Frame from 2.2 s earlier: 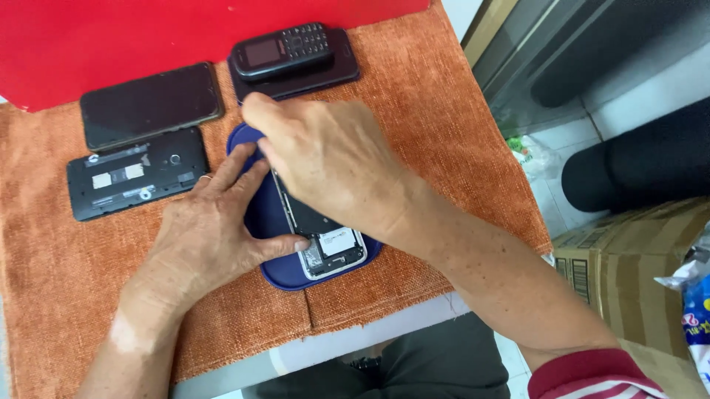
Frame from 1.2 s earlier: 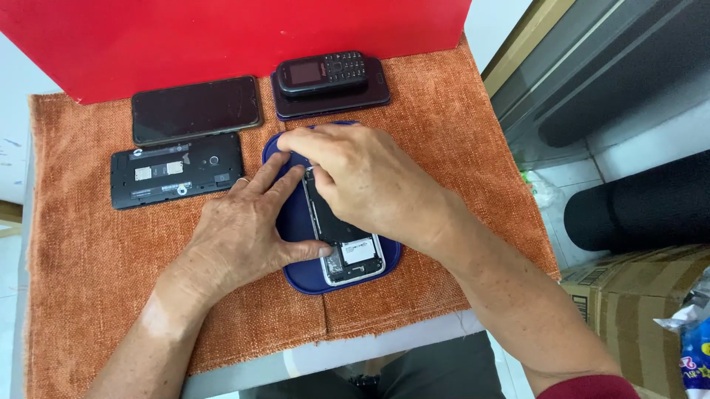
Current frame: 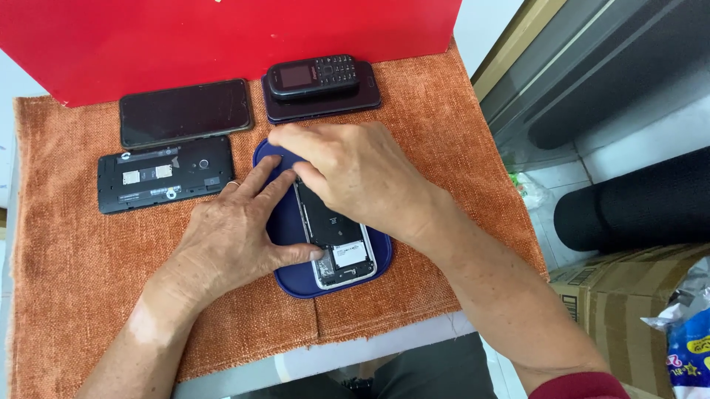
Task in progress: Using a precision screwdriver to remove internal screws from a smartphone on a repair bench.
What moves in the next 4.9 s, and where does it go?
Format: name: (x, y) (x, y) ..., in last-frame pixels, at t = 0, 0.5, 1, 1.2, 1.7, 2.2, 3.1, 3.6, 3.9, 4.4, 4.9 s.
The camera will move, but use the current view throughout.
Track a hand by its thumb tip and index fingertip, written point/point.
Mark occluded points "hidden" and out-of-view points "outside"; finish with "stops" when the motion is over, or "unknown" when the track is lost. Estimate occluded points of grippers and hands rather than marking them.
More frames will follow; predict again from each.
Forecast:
right hand: (304, 156)/(273, 140) (311, 156)/(276, 138) (304, 163)/(277, 144) (311, 161)/(285, 140) (323, 170)/(273, 161) (302, 165)/(269, 141) (313, 159)/(268, 137) (301, 158)/(286, 134) (306, 157)/(278, 136) (317, 164)/(269, 137) (308, 156)/(284, 124)

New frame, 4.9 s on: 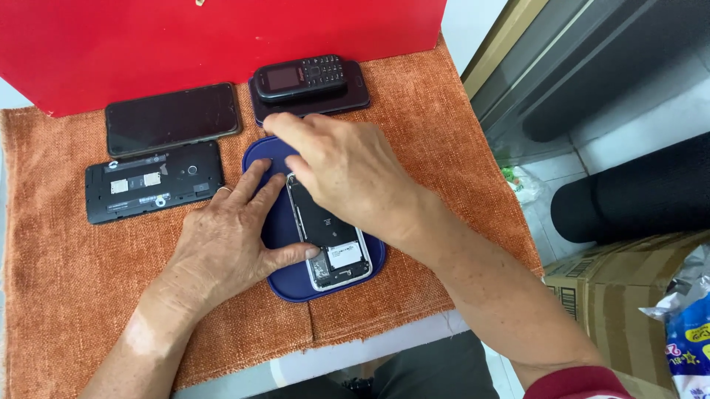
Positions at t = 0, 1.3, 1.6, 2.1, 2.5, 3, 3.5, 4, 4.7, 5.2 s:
small precision screwdriver: hidden hidden hidden hidden hidden hidden (289, 168) (311, 175) (307, 172) (309, 165)
right hand: (292, 157)/(266, 125) (285, 170)/(254, 142) (292, 164)/(254, 140) (300, 160)/(265, 130) (297, 162)/(258, 139) (287, 160)/(262, 134) (290, 156)/(259, 142) (292, 168)/(259, 139) (298, 160)/(247, 135) (297, 151)/(259, 129)

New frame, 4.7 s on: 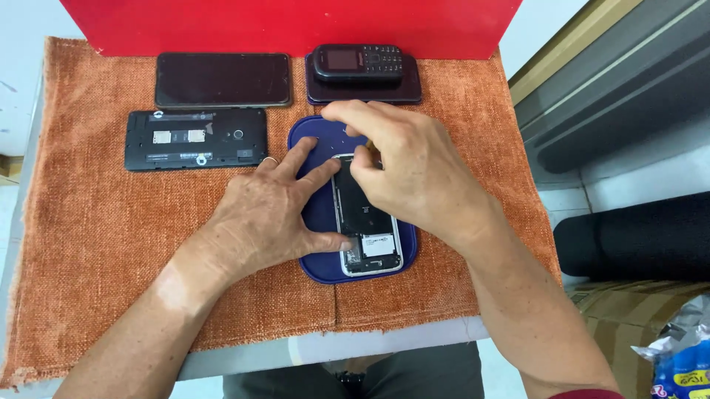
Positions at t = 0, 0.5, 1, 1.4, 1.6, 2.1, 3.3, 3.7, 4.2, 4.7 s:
right hand: (368, 143)/(324, 108) (365, 134)/(335, 105) (361, 145)/(330, 110) (359, 140)/(334, 109) (368, 142)/(329, 110) (359, 144)/(332, 102) (366, 150)/(343, 131) (360, 140)/(338, 111) stops

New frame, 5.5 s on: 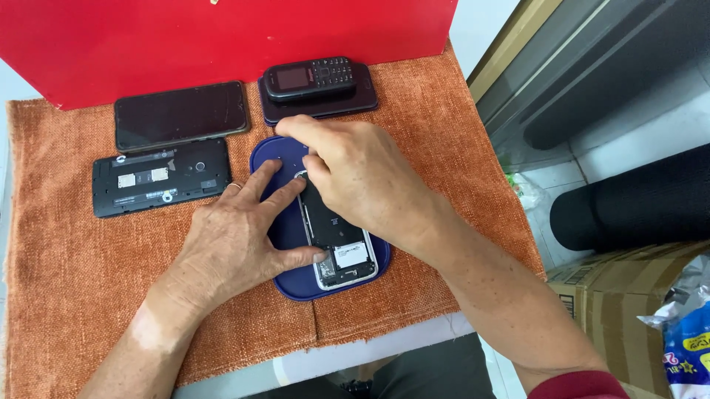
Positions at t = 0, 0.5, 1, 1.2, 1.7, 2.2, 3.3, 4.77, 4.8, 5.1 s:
small precision screwdriver: hidden hidden (321, 140) (325, 127) (341, 112) (368, 141) (302, 210) (301, 215) (302, 215) hidden
left hand: (322, 261)/(302, 179) (322, 261)/(302, 178) (317, 233)/(293, 173) (308, 192)/(282, 153) (308, 155)/(303, 155) (298, 195)/(294, 186) (287, 214)/(302, 195) (290, 216)/(309, 197) (291, 216)/(309, 198) (294, 216)/(300, 212)
right hand: (310, 152)/(278, 124) (311, 153)/(278, 127) (317, 133)/(283, 107) (317, 120)/(289, 89) (329, 103)/(309, 70) (345, 123)/(341, 84) (295, 181)/(275, 165) (291, 184)/(274, 171) (291, 185)/(273, 172) (278, 189)/(263, 177)

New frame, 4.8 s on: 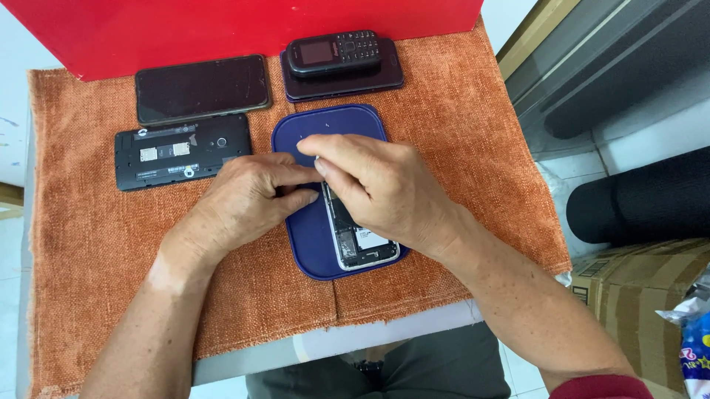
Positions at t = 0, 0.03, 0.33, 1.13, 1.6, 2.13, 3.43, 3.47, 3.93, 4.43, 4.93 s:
left hand: (314, 194)/(333, 175) (314, 194)/(333, 176) (318, 193)/(324, 190) (307, 192)/(301, 189) (308, 190)/(292, 197) (311, 190)/(304, 199) (309, 189)/(306, 194) (308, 189)/(306, 195) (305, 187)/(287, 200) (307, 189)/(301, 199) (308, 187)/(295, 196)
right hand: (321, 158)/(304, 144) (321, 160)/(303, 145) (306, 164)/(293, 150) (315, 190)/(278, 185) (303, 174)/(284, 176) (302, 164)/(288, 169) (293, 156)/(288, 164) (300, 153)/(279, 162) (295, 158)/(277, 166) (307, 166)/(288, 169) (300, 179)/(254, 176)

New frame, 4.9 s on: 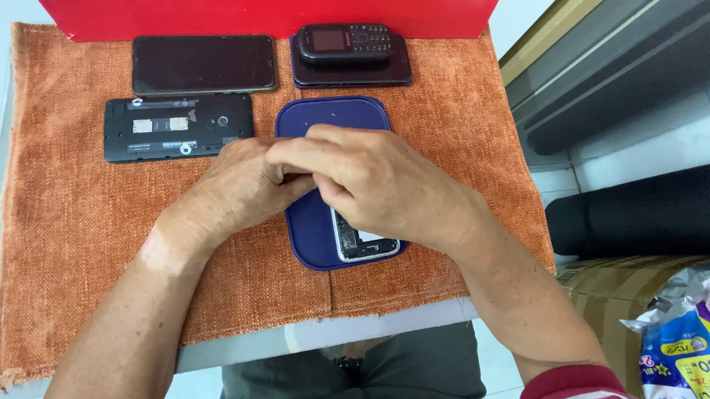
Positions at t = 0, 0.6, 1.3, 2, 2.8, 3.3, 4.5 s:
left hand: (313, 175)/(299, 183) (321, 179)/(326, 184) (316, 176)/(301, 187) (316, 177)/(316, 178) (319, 179)/(321, 179) (320, 178)/(318, 185) (314, 178)/(311, 183)
right hand: (316, 163)/(271, 155) (318, 162)/(291, 144) (303, 147)/(296, 148) (307, 156)/(291, 138) (308, 158)/(287, 127) (312, 154)/(285, 135) (298, 155)/(298, 141)

